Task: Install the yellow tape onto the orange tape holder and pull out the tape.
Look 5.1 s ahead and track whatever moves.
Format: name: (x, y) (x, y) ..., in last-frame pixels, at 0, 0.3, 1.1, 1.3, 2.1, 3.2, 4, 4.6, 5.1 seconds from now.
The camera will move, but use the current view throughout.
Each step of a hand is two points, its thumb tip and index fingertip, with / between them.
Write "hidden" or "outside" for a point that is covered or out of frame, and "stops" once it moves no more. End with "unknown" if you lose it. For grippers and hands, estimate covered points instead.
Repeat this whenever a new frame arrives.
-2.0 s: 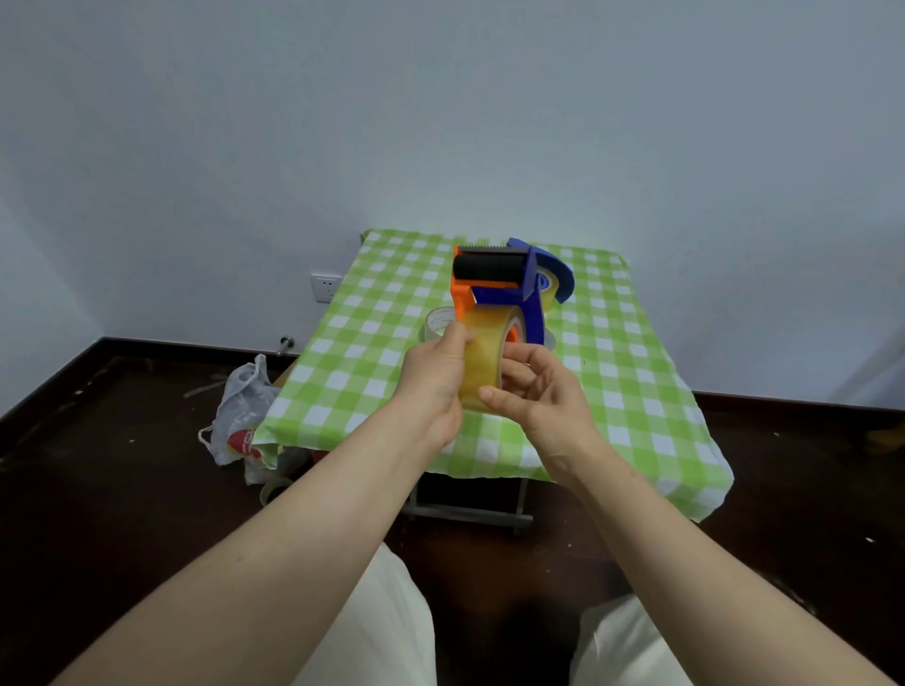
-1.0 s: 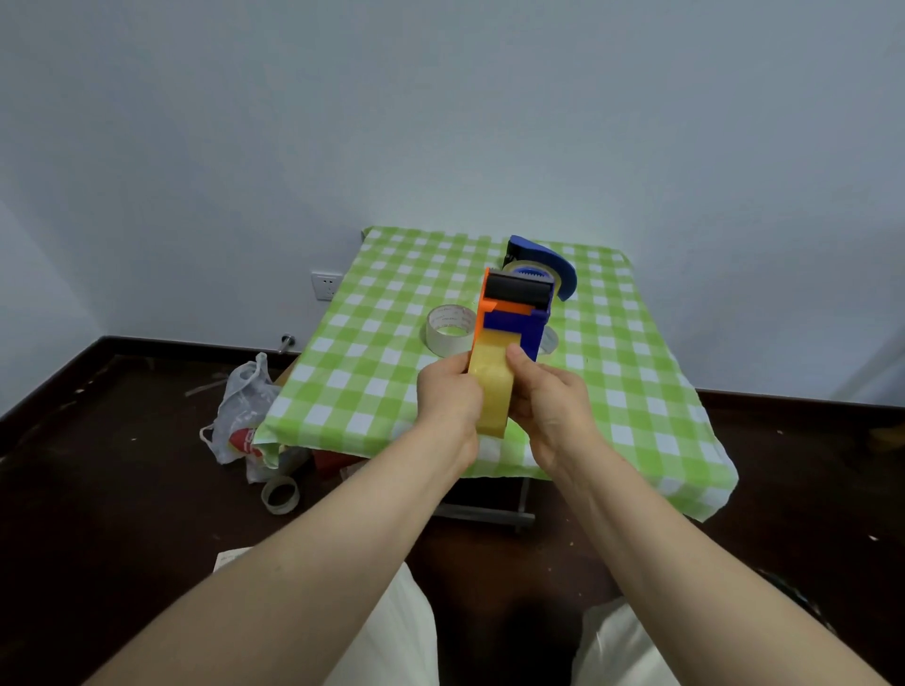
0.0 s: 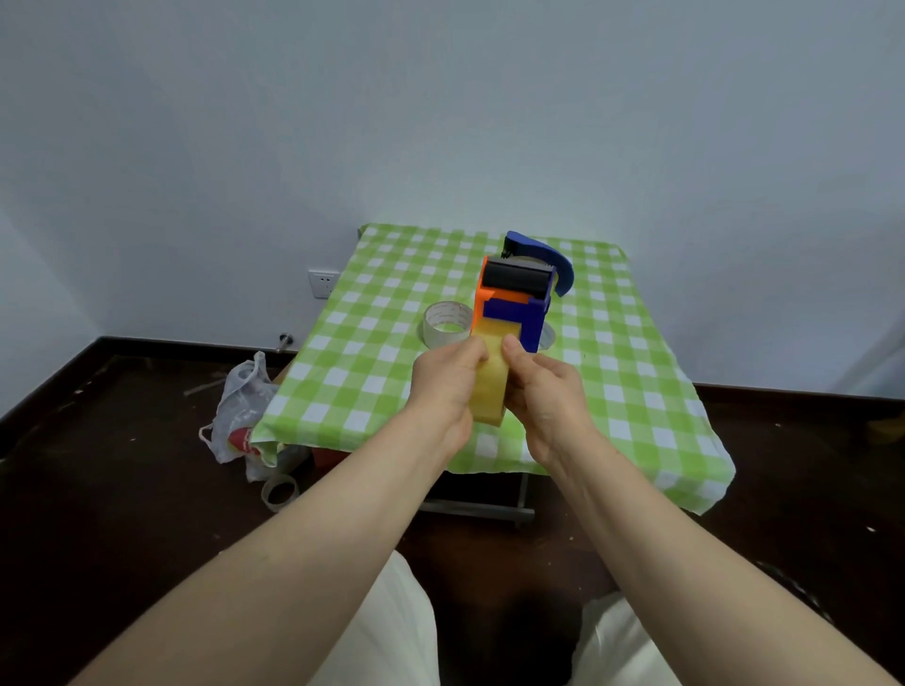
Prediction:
orange and blue tape dispenser: (511, 300) (511, 299) (512, 298) (513, 300) (510, 300) (511, 303) (508, 306) (489, 307) (484, 310)
left hand: (492, 355)/(501, 349) (488, 369)/(501, 352) (503, 361)/(515, 350) (496, 368)/(511, 355) (489, 381)/(506, 361) (504, 362)/(514, 352) (485, 366)/(505, 355) (496, 383)/(497, 347) (494, 374)/(494, 347)
right hand: (501, 338)/(488, 360) (502, 340)/(489, 363) (499, 336)/(487, 345) (497, 342)/(486, 347) (493, 338)/(487, 357) (488, 334)/(492, 357) (491, 334)/(486, 356) (514, 325)/(516, 350) (494, 334)/(492, 335)

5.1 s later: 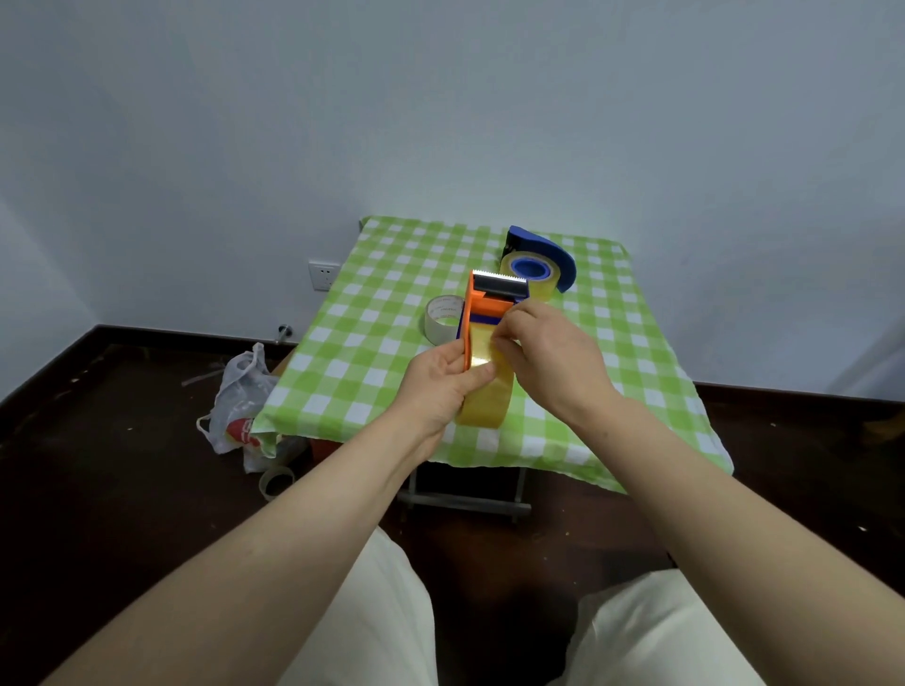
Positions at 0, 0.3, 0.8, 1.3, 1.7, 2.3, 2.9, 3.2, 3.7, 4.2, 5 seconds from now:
orange and blue tape dispenser: (489, 304) (483, 317) (496, 310) (506, 297) (505, 313) (526, 313) (516, 318) (507, 296) (503, 291) (507, 288) (510, 283)
yellow tape roll: (486, 378) (487, 380) (491, 378) (494, 372) (484, 385) (500, 378) (490, 377) (498, 369) (503, 362) (500, 358) (500, 346)
left hand: (498, 369)/(498, 342) (519, 392)/(509, 352) (516, 362)/(509, 353) (522, 353)/(511, 354) (505, 339)/(500, 371) (516, 356)/(516, 358) (506, 346)/(496, 359) (516, 356)/(502, 353) (526, 354)/(507, 347) (533, 324)/(485, 353) (515, 320)/(495, 337)
right hand: (499, 328)/(496, 329) (498, 318)/(499, 320) (509, 294)/(507, 296) (524, 280)/(525, 283) (523, 275)/(517, 283) (525, 281)/(535, 290) (555, 260)/(558, 268) (556, 293)/(562, 303) (525, 285)/(538, 286) (522, 272)/(531, 271) (519, 250)/(536, 258)

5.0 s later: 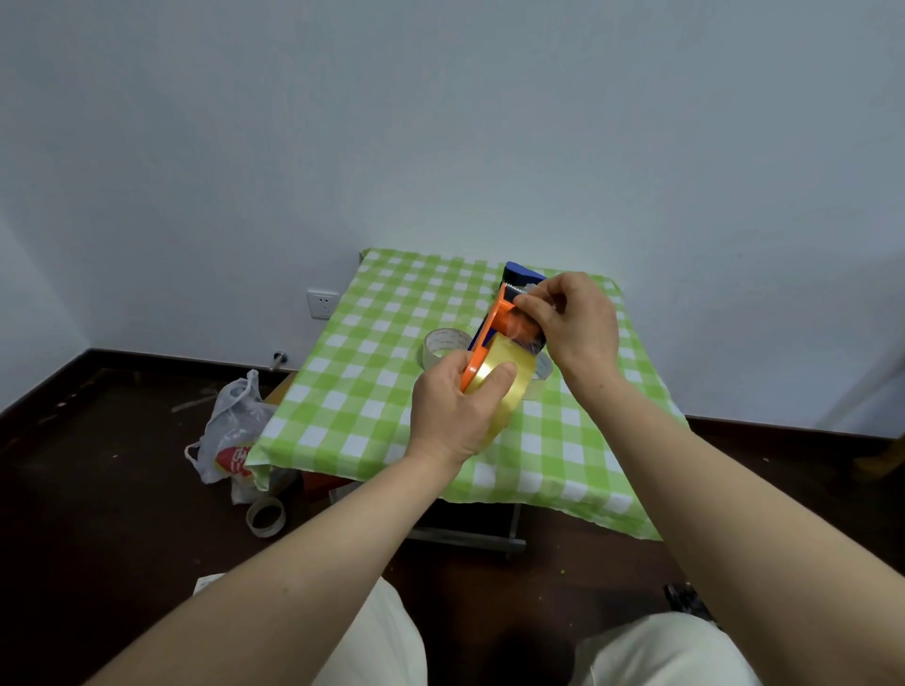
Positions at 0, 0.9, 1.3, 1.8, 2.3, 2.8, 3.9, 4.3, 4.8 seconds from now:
orange and blue tape dispenser: (511, 324) (519, 341) (527, 342) (521, 344) (521, 343) (525, 342) stops
yellow tape roll: (501, 385) (491, 396) (493, 396) (484, 396) (483, 394) (483, 392) (479, 387) (489, 390) (489, 388)
left hand: (516, 360)/(495, 375) (510, 356)/(493, 392) (511, 366)/(501, 387) (499, 351)/(488, 385) (497, 349)/(485, 384) (491, 349)/(481, 381) (486, 343)/(478, 379) (499, 345)/(489, 377) (493, 346)/(486, 380)
right hand: (518, 291)/(534, 300) (531, 283)/(538, 294) (547, 280)/(555, 295) (546, 281)/(555, 290) (553, 274)/(559, 286) (547, 296)/(559, 311) (572, 278)/(561, 285) (548, 282)/(543, 310) (553, 297)/(547, 327)

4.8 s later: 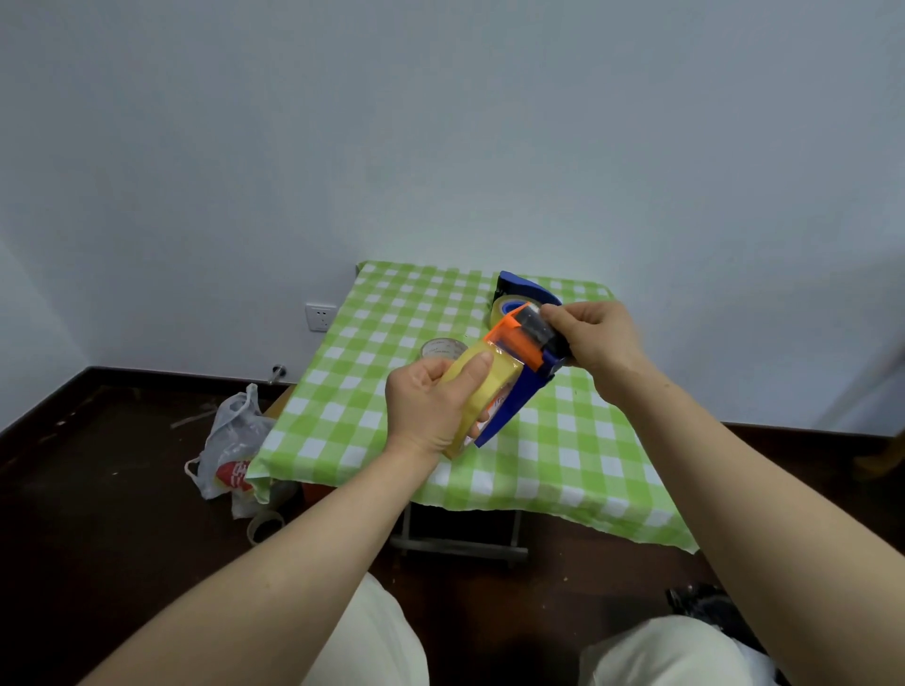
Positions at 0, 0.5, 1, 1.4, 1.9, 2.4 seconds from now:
orange and blue tape dispenser: (522, 347) (512, 339) (508, 336) (460, 273) (457, 229) (437, 263)
yellow tape roll: (482, 396) (471, 394) (468, 390) (456, 333) (451, 273) (444, 288)
left hand: (485, 355)/(479, 388) (475, 352)/(469, 387) (465, 343)/(465, 382) (432, 279)/(459, 304) (416, 254)/(442, 289) (410, 310)/(413, 311)
right hand: (543, 306)/(538, 335) (536, 303)/(528, 326) (540, 296)/(527, 320) (454, 358)/(460, 338) (454, 295)/(462, 290) (455, 301)/(450, 300)

